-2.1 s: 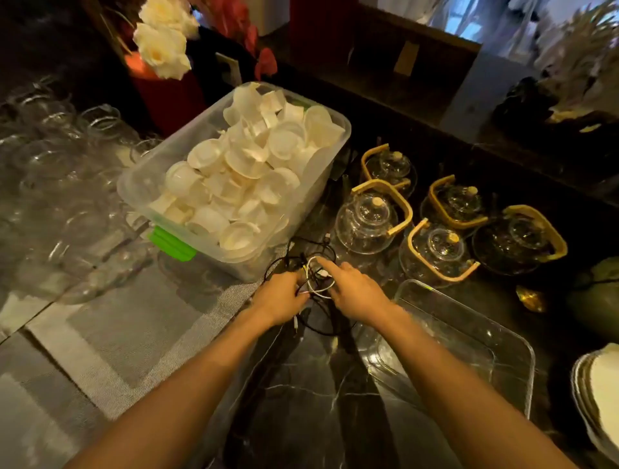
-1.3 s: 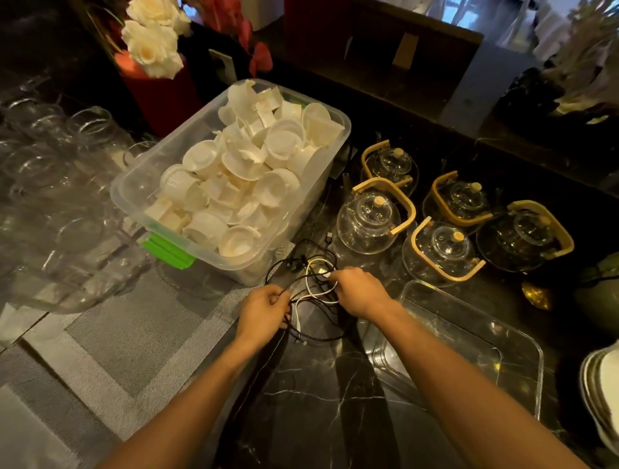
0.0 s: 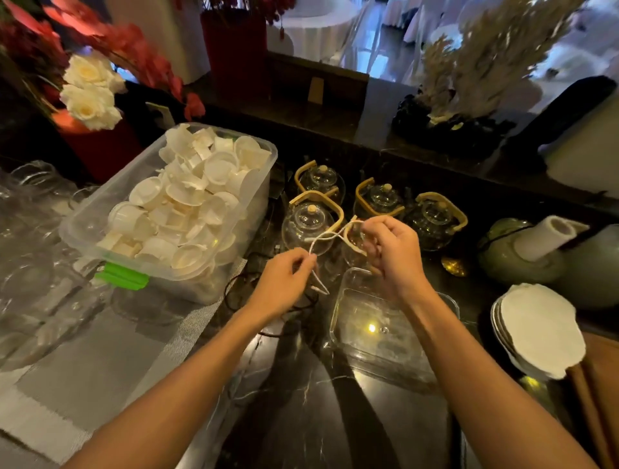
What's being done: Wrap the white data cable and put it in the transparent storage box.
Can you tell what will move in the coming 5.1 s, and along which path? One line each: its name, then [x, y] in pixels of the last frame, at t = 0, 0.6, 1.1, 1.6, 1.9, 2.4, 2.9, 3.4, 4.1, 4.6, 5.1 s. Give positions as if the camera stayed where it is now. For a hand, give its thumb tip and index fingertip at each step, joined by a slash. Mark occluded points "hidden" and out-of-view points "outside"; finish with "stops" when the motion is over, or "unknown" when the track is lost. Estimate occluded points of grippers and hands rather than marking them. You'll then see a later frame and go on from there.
white data cable: [327, 247] [400, 279] [422, 292] [405, 292] [383, 286] [387, 294] [392, 294] [387, 288] [389, 306] [385, 293] [406, 299]
left hand: [317, 256]/[321, 269] [390, 263]/[399, 271] [401, 289]/[398, 282] [412, 292]/[416, 299] [391, 262]/[413, 271] [406, 258]/[426, 254] [403, 277]/[421, 317] [394, 257]/[422, 275] [407, 283]/[422, 320] [399, 263]/[402, 276] [409, 270]/[388, 288]
right hand: [366, 224]/[361, 234] [388, 313]/[415, 268] [430, 283]/[416, 296] [384, 312]/[384, 330] [388, 305]/[379, 323] [391, 315]/[392, 339] [408, 272]/[421, 296] [389, 304]/[384, 330] [414, 283]/[421, 305] [392, 317]/[386, 328] [410, 308]/[402, 309]

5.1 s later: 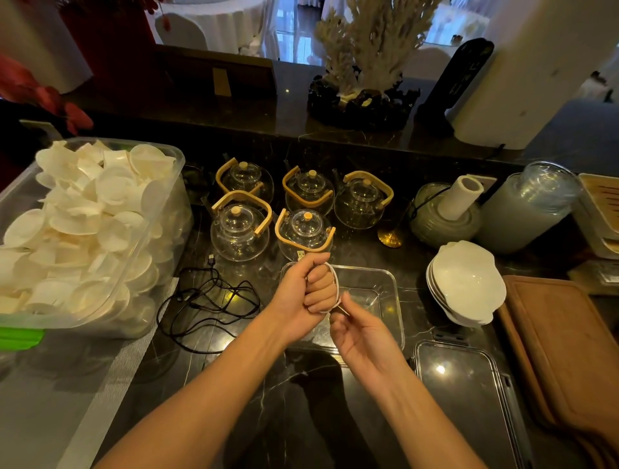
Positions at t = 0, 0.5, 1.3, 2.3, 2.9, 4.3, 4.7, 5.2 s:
white data cable: [332, 288] [327, 292] [333, 286] [338, 291] [334, 296] [337, 297] [337, 300] [325, 308]
left hand: [330, 258]/[310, 282] [324, 264]/[325, 284] [323, 256]/[326, 274] [335, 283]/[334, 297] [332, 292]/[330, 300] [331, 286]/[330, 296] [333, 296]/[332, 303] [330, 305]/[318, 302]
right hand: [338, 296]/[331, 298] [344, 296]/[333, 295] [338, 303]/[329, 302] [341, 290]/[342, 293] [363, 276]/[348, 276] [341, 298]/[332, 285] [334, 306]/[335, 293] [332, 301]/[331, 304]

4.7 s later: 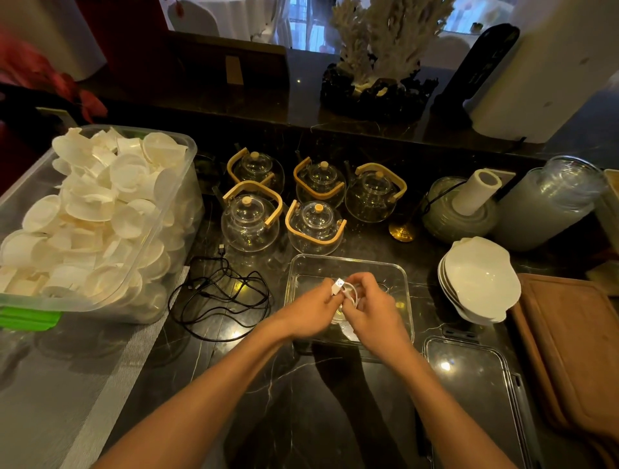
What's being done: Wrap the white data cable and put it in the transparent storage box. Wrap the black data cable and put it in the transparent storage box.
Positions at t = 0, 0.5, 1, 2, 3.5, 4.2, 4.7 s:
white data cable: [346, 293] [335, 301] [331, 281] [313, 293] stops
black data cable: [222, 295] [222, 295] [222, 295] [222, 295] [227, 292] [246, 269] [270, 274]
left hand: [343, 289]/[341, 295] [339, 297]/[327, 295] [318, 284]/[320, 283] [297, 256]/[293, 245] [213, 285]/[215, 299] [255, 286]/[261, 288] [289, 313]/[287, 284]
right hand: [343, 298]/[345, 286] [342, 294]/[340, 297] [331, 284]/[338, 285] [331, 266]/[333, 273] [226, 264]/[233, 274] [274, 197]/[269, 201] [296, 211]/[295, 209]

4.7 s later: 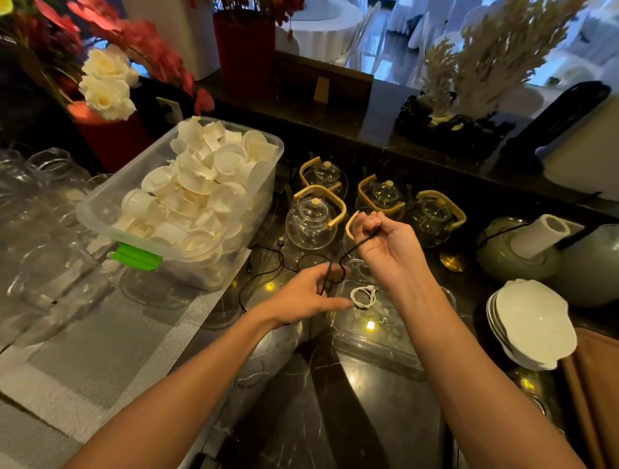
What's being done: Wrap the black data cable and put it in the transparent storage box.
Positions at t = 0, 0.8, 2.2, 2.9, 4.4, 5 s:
black data cable: [339, 265] [355, 287] [373, 305] [371, 315] [381, 288] [367, 249]
left hand: [350, 303]/[350, 279] [371, 250]/[383, 252] [395, 221]/[426, 243] [396, 247]/[407, 298] [396, 220]/[403, 262] [371, 182]/[398, 193]
right hand: [373, 215]/[375, 212] [379, 294]/[377, 268] [389, 276]/[386, 297] [394, 257]/[404, 275] [390, 238]/[380, 248] [406, 272]/[427, 293]

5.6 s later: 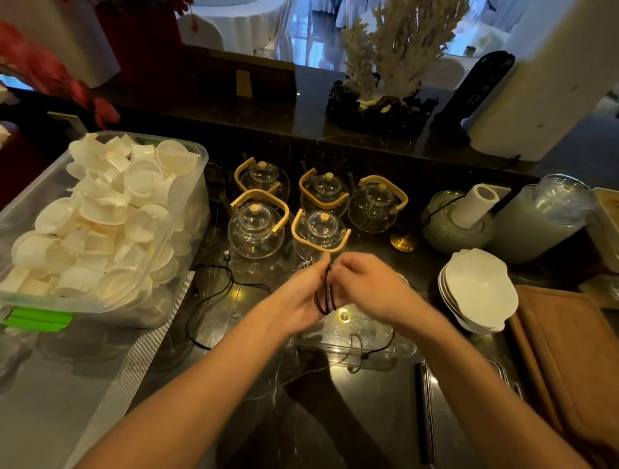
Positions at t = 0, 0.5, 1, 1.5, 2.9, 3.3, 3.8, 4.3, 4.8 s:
black data cable: [328, 298] [339, 293] [330, 289] [319, 277] [337, 283] [346, 282] [343, 294] [349, 301] [345, 299]
left hand: [328, 255]/[358, 268] [343, 244]/[370, 256] [344, 249]/[365, 276] [317, 231]/[340, 232] [337, 241]/[358, 251] [339, 235]/[345, 256] [349, 255]/[361, 292] [350, 263]/[324, 291] [348, 253]/[324, 279]
right hand: [334, 268]/[331, 285] [347, 292]/[374, 311] [347, 242]/[345, 255] [337, 314]/[342, 346] [353, 303]/[341, 285] [354, 300]/[347, 295] [392, 274]/[379, 269] [415, 254]/[395, 251] [351, 298]/[352, 310]

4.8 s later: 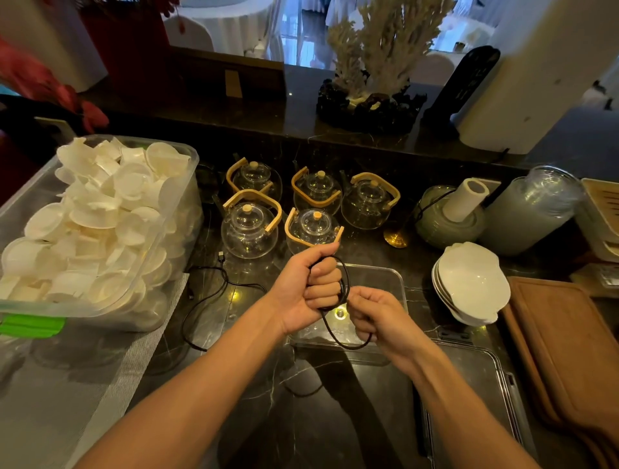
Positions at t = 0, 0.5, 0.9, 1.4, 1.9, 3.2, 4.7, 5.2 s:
black data cable: [338, 295] [330, 296] [325, 293] [327, 300] [327, 304] [333, 305] [335, 309] [334, 315]
left hand: [340, 249]/[316, 275] [342, 249]/[327, 274] [328, 246]/[332, 275] [325, 256]/[333, 288] [323, 264]/[315, 294] [335, 268]/[336, 295] stops
right hand: [344, 294]/[345, 306] [346, 299]/[337, 299] [336, 288]/[332, 298] [323, 289]/[324, 299] [382, 256]/[355, 270] [329, 301]/[333, 306] [345, 297]/[331, 299] [338, 294]/[338, 298]

